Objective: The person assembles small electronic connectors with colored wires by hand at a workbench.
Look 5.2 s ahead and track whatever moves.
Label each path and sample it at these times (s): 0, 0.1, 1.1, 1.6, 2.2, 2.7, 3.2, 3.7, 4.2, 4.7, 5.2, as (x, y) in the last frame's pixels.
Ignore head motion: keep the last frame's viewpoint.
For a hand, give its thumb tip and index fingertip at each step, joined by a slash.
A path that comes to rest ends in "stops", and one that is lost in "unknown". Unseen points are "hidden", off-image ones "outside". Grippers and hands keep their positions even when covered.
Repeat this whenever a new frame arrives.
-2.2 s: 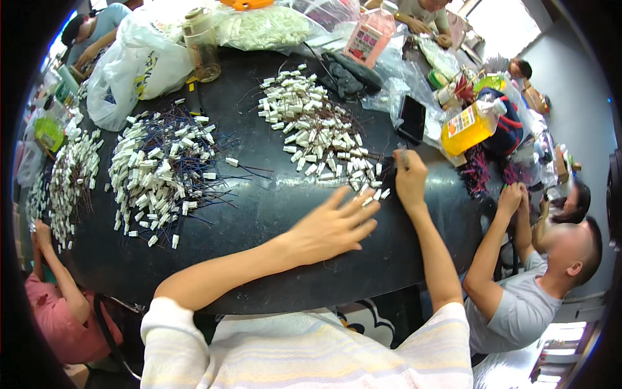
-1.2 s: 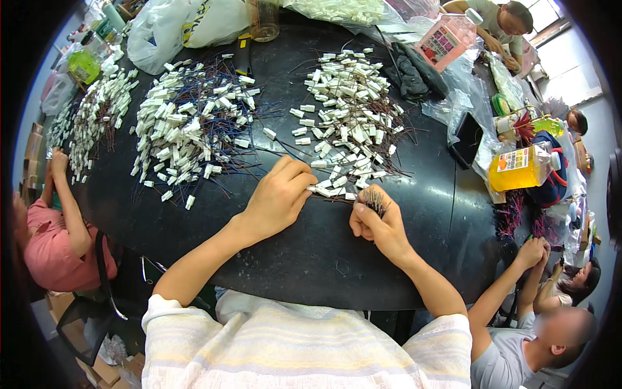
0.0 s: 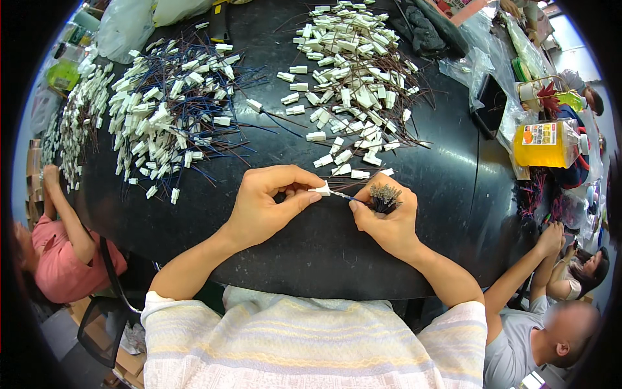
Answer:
bundle of blue wires: (384, 197) (381, 198) (366, 204) (363, 203) (351, 208) (370, 187) (381, 185) (380, 191) (372, 185) (377, 181) (383, 181)
white connector with wire: (322, 191) (324, 194) (328, 225) (331, 228) (324, 225) (325, 204) (331, 199) (330, 208) (324, 205) (330, 202) (335, 203)
white connector with wire: (341, 170) (341, 170) (321, 187) (322, 192) (332, 204) (316, 197) (327, 188) (320, 193) (314, 198) (318, 190) (330, 196)
white connector with wire: hidden hidden (342, 168) (342, 168) (342, 168) (325, 161) (329, 177) (338, 195) (333, 193) hidden hidden
white connector with wire: (316, 136) (316, 136) (316, 136) (316, 136) (316, 136) (316, 136) (316, 136) (316, 136) (316, 143) (329, 172) (336, 183)
left hand: (314, 194)/(318, 184) (314, 199)/(320, 188) (314, 193)/(319, 181) (315, 195)/(318, 186) (324, 206)/(327, 198) (320, 167)/(322, 156) (324, 183)/(325, 173) (330, 199)/(336, 189) (310, 150)/(311, 136) (317, 174)/(320, 166) (319, 184)/(327, 175)
right hand: (350, 205)/(361, 204) (349, 205)/(359, 204) (350, 209)/(352, 216) (350, 209)/(351, 215) (345, 210)/(344, 213) (350, 199)/(351, 197) (355, 191)/(356, 192) (353, 200)/(358, 200) (353, 194)/(354, 190) (352, 197)/(357, 193) (358, 195)/(360, 193)

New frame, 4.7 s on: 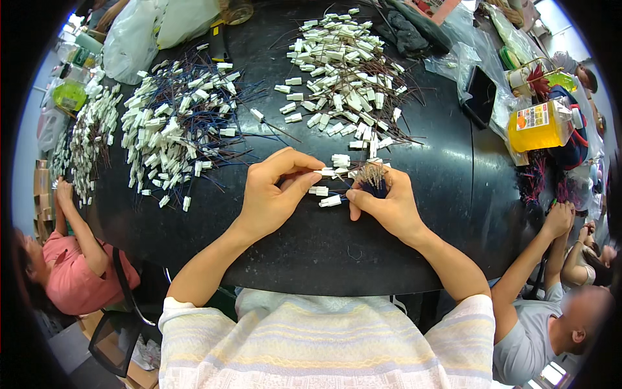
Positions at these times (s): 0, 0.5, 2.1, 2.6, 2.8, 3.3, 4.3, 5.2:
bundle of blue wires: (373, 178) (379, 177) (367, 183) (370, 185) (370, 183) (372, 178) (368, 187) (386, 178)
white connector with wire: (330, 201) (335, 202) (332, 219) (333, 222) (333, 223) (330, 203) (337, 224) (337, 200)
white connector with wire: (319, 191) (330, 195) (327, 196) (327, 212) (326, 210) (329, 195) (328, 216) hidden
white connector with wire: hidden hidden (326, 178) (340, 194) (337, 192) (319, 180) (331, 204) hidden
white connector with wire: hidden hidden (313, 124) (313, 124) (313, 124) (312, 131) (340, 189) hidden
left hand: (317, 176)/(318, 168) (319, 185)/(326, 176) (317, 184)/(321, 172) (327, 197)/(335, 188) (322, 188)/(329, 178) (312, 133)/(310, 128) (323, 194)/(335, 186) (341, 199)/(352, 176)
right hand: (350, 195)/(355, 191) (356, 192)/(358, 191) (349, 194)/(348, 190) (351, 196)/(350, 192) (350, 194)/(350, 192) (355, 187)/(355, 184) (348, 199)/(347, 195) (370, 178)/(357, 180)

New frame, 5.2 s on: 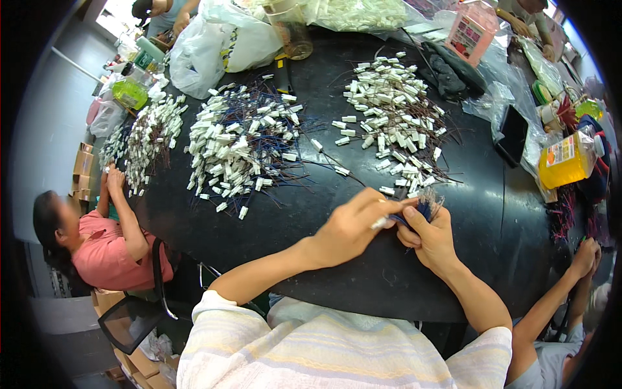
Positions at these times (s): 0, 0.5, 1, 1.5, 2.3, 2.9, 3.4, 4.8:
bundle of blue wires: (424, 207) (421, 200) (423, 214) (418, 217) (409, 220) (411, 215) (415, 212) (416, 217)
white connector with wire: (342, 170) (342, 170) (360, 197) (371, 207) (380, 222) (378, 221) (380, 219) (380, 227)
white connector with wire: (342, 141) (342, 141) (342, 141) (342, 141) (342, 141) (342, 141) (340, 138) (374, 218)
left hand: (383, 223)/(394, 203) (256, 136)/(260, 111) (355, 202)/(357, 190) (364, 207)/(371, 199) (376, 227)/(382, 217) (307, 145)/(312, 139) (334, 141)/(336, 131) (369, 214)/(374, 211)
right hand: (409, 206)/(399, 208) (413, 204)/(406, 202) (399, 216)/(403, 217) (391, 223)/(398, 223) (392, 227)/(394, 223) (395, 220)/(395, 225) (396, 218)/(398, 219) (396, 228)/(397, 225)

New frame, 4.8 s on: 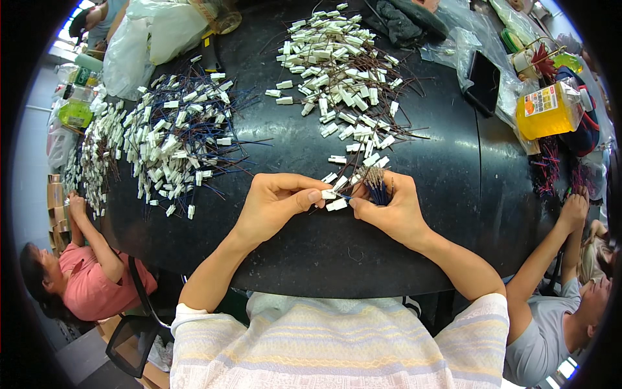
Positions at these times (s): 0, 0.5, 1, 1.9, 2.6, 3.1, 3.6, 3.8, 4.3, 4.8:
bundle of blue wires: (377, 187) (378, 186) (377, 187) (381, 187) (374, 187) (370, 181) (383, 173) (382, 176) stops
white connector with wire: (328, 194) (335, 199) (340, 201) (327, 207) hidden hidden hidden hidden hidden hidden
white connector with wire: (329, 178) (329, 178) (329, 178) (318, 191) (331, 203) hidden hidden hidden hidden hidden
white connector with wire: hidden hidden hidden (328, 179) (328, 179) (328, 179) (328, 174) (325, 175) (332, 187) (344, 186)
left hand: (320, 193)/(327, 187) (326, 199)/(333, 190) (332, 204)/(338, 195) (315, 195)/(315, 185) (324, 205)/(325, 199) (324, 203)/(322, 191) (319, 182)/(322, 165) (317, 183)/(320, 173) (323, 193)/(325, 182) (329, 188)/(337, 175)
right hand: (355, 203)/(357, 199) (354, 202)/(357, 197) (351, 205)/(352, 198) (356, 200)/(360, 195) (354, 204)/(351, 200) (353, 193)/(347, 190) (366, 179)/(362, 178) (360, 188)/(360, 185) (359, 193)/(362, 189) (359, 193)/(361, 191)

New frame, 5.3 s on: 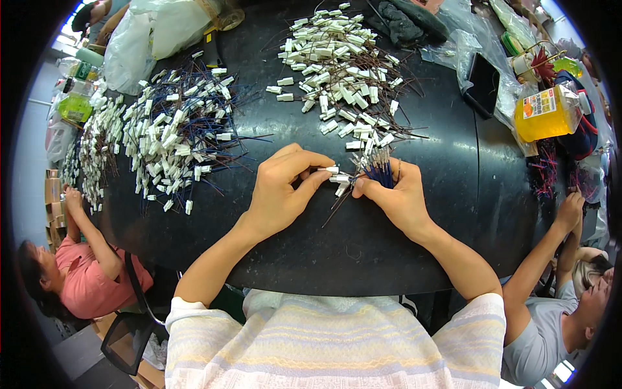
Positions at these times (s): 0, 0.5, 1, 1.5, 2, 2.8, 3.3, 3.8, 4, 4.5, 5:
bundle of blue wires: (377, 169) (371, 176) (371, 175) (396, 158) (386, 172) (373, 188) (382, 187) (381, 181) (376, 184) stops
white connector with wire: (339, 179) (333, 192) (341, 190) (214, 124) hidden hidden hidden hidden hidden hidden hidden
white connector with wire: (330, 170) (340, 184) (346, 186) (214, 124) hidden hidden hidden hidden hidden hidden hidden
white connector with wire: (342, 190) (342, 190) (342, 190) (342, 190) (331, 185) (338, 194) (339, 200) (338, 194) (337, 212) (337, 207) (334, 198)
white connector with wire: hidden hidden hidden hidden (355, 158) (355, 158) (333, 160) (311, 162) (314, 164) (285, 141) (328, 181)
left hand: (324, 174)/(327, 163) (326, 183)/(331, 172) (335, 188)/(341, 180) (213, 132)/(211, 119) (332, 190)/(331, 178) (330, 196)/(332, 189) (337, 168)/(354, 153) (304, 160)/(314, 152) (304, 163)/(313, 155) (286, 152)/(290, 143) (319, 186)/(324, 174)
right hand: (360, 182)/(359, 182) (354, 190)/(354, 187) (356, 190)/(354, 186) (377, 164)/(365, 169) (367, 177)/(367, 178) (359, 198)/(360, 195) (359, 201)/(362, 199) (362, 191)/(360, 194) (357, 196)/(357, 195) (351, 189)/(355, 186) (352, 188)/(357, 186)

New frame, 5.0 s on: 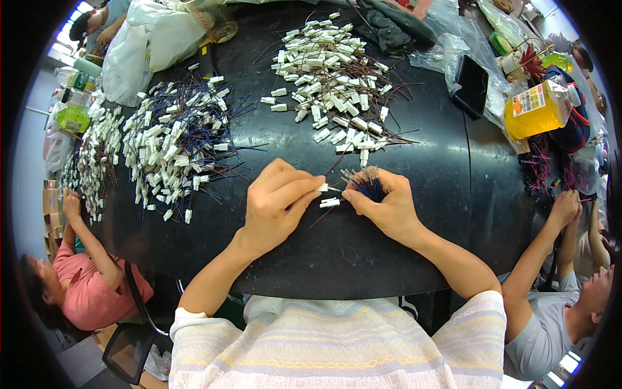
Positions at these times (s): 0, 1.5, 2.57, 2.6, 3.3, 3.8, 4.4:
bundle of blue wires: (367, 185) (370, 194) (372, 192) (372, 192) (378, 195) (425, 122) (391, 171)
white connector with wire: (329, 203) (328, 221) (325, 215) (325, 214) (319, 203) hidden hidden
white connector with wire: (323, 187) (329, 208) (328, 206) (328, 205) (325, 196) hidden hidden
white connector with wire: hidden hidden hidden hidden hidden (363, 194) (319, 196)
left hand: (314, 192)/(319, 180) (317, 176)/(315, 182) (324, 180)/(322, 188) (325, 180)/(322, 189) (337, 193)/(333, 186) (135, 127)/(127, 110) (320, 206)/(322, 191)
right hand: (347, 193)/(351, 191) (345, 206)/(352, 205) (348, 202)/(353, 198) (348, 201)/(353, 198) (354, 195)/(356, 193) (412, 122)/(411, 122) (369, 176)/(373, 176)

